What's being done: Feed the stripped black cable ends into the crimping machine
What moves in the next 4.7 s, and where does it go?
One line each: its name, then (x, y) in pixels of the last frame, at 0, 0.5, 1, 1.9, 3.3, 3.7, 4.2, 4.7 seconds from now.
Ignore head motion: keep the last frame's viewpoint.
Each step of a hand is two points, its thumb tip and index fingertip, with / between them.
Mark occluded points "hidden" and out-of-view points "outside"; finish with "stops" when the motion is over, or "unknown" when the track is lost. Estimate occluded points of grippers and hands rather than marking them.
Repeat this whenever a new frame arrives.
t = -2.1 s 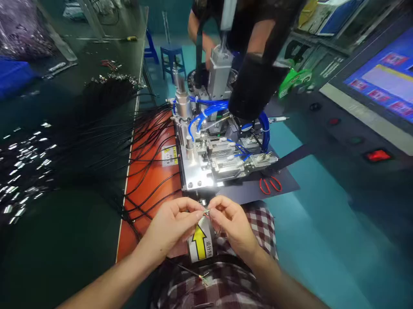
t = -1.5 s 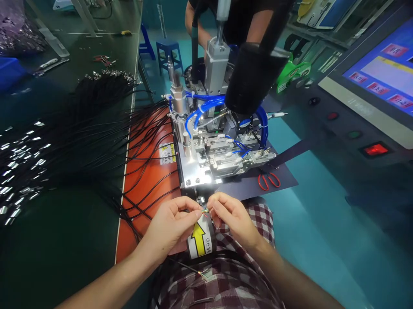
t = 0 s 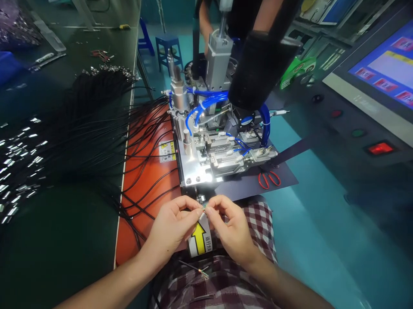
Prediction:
black cable with stripped end: (203, 211) (202, 211) (206, 213) (199, 199) stops
left hand: (207, 208)/(202, 213) (208, 207)/(202, 213) (207, 215)/(207, 217) (190, 205)/(197, 200) stops
right hand: (206, 208)/(207, 214) (208, 208)/(206, 215) (207, 210)/(212, 219) (206, 196)/(210, 203) stops

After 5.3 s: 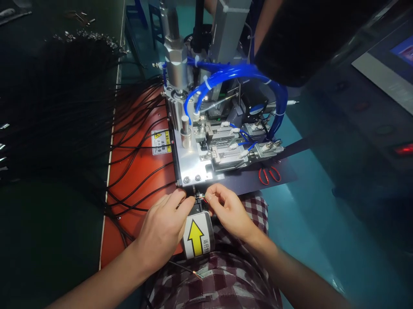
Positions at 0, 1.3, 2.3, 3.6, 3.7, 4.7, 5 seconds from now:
right hand: (207, 194)/(208, 202) (206, 194)/(208, 203) (205, 193)/(207, 204) (208, 193)/(207, 200) (208, 192)/(207, 200) (207, 194)/(207, 198) (198, 194)/(199, 196)

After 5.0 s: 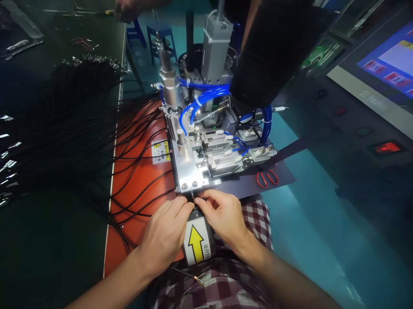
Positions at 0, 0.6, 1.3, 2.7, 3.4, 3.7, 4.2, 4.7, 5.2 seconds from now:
black cable with stripped end: (192, 276) (192, 276) (192, 276) (192, 276) (192, 276) (192, 276) (180, 260) (194, 240) (202, 235)
left hand: (186, 213)/(194, 210) (187, 212)/(194, 208) (183, 213)/(193, 206) (185, 216)/(196, 207) (157, 239)/(166, 213) (157, 239)/(166, 214) (164, 268)/(176, 264) (195, 258)/(200, 262) (203, 243)/(208, 247)
right hand: (197, 199)/(198, 202) (203, 198)/(204, 204) (203, 197)/(205, 204) (203, 196)/(205, 205) (217, 194)/(212, 200) (223, 195)/(219, 201) (230, 199)/(226, 207) (224, 225)/(210, 235) (213, 225)/(216, 236)

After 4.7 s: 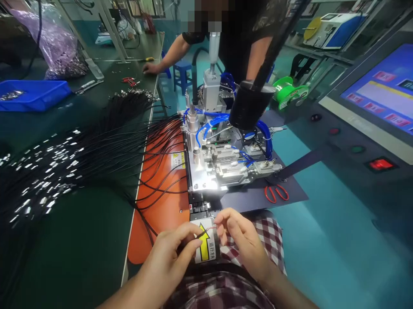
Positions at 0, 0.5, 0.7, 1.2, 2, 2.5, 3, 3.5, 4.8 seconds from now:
black cable with stripped end: (203, 233) (210, 229) (214, 226) (211, 214) (210, 213) (209, 213) (208, 213) (209, 217) (209, 220)
left hand: (203, 243)/(207, 248) (210, 230)/(214, 236) (215, 225)/(215, 235) (212, 213)/(209, 223) (211, 212)/(208, 221) (211, 211)/(206, 218) (212, 212)/(210, 214) (210, 210)/(207, 218) (212, 214)/(208, 221)
right hand: (227, 217)/(216, 227) (219, 217)/(220, 227) (219, 211)/(222, 227) (220, 207)/(219, 211) (218, 210)/(219, 215) (216, 210)/(214, 217) (209, 216)/(211, 223) (212, 220)/(211, 224) (209, 221)/(211, 229)

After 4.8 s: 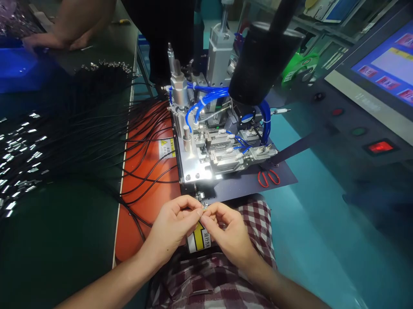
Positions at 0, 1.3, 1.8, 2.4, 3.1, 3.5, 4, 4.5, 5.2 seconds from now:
black cable with stripped end: (203, 211) (200, 196) stops
left hand: (206, 206)/(202, 214) (190, 203)/(201, 197) (189, 204)/(202, 195) (190, 204)/(201, 196) (189, 205)/(202, 195) (191, 205)/(200, 196) stops
right hand: (203, 214)/(205, 222) (208, 191)/(208, 197) (207, 190)/(208, 197) (207, 192)/(209, 197) (206, 191)/(208, 198) (206, 191)/(208, 200) (206, 191)/(207, 195) (205, 189)/(208, 194) (206, 199)/(207, 205)

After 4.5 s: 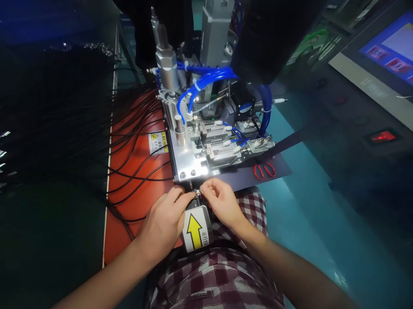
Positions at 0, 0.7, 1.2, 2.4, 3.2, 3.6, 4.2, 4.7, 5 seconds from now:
black cable with stripped end: hidden hidden hidden hidden hidden hidden hidden (192, 235) (198, 226)
left hand: (185, 203)/(196, 195) (184, 203)/(194, 196) (184, 203)/(194, 195) (189, 206)/(199, 196) (164, 230)/(166, 204) (161, 230)/(165, 204) (120, 264)/(147, 265) (188, 249)/(195, 247) (198, 235)/(203, 228)
right hand: (201, 187)/(204, 192) (202, 197)/(204, 204) (205, 188)/(206, 197) (201, 185)/(204, 195) (200, 186)/(203, 196) (219, 181)/(212, 189) (231, 190)/(226, 197) (219, 208)/(212, 219) (208, 213)/(211, 220)

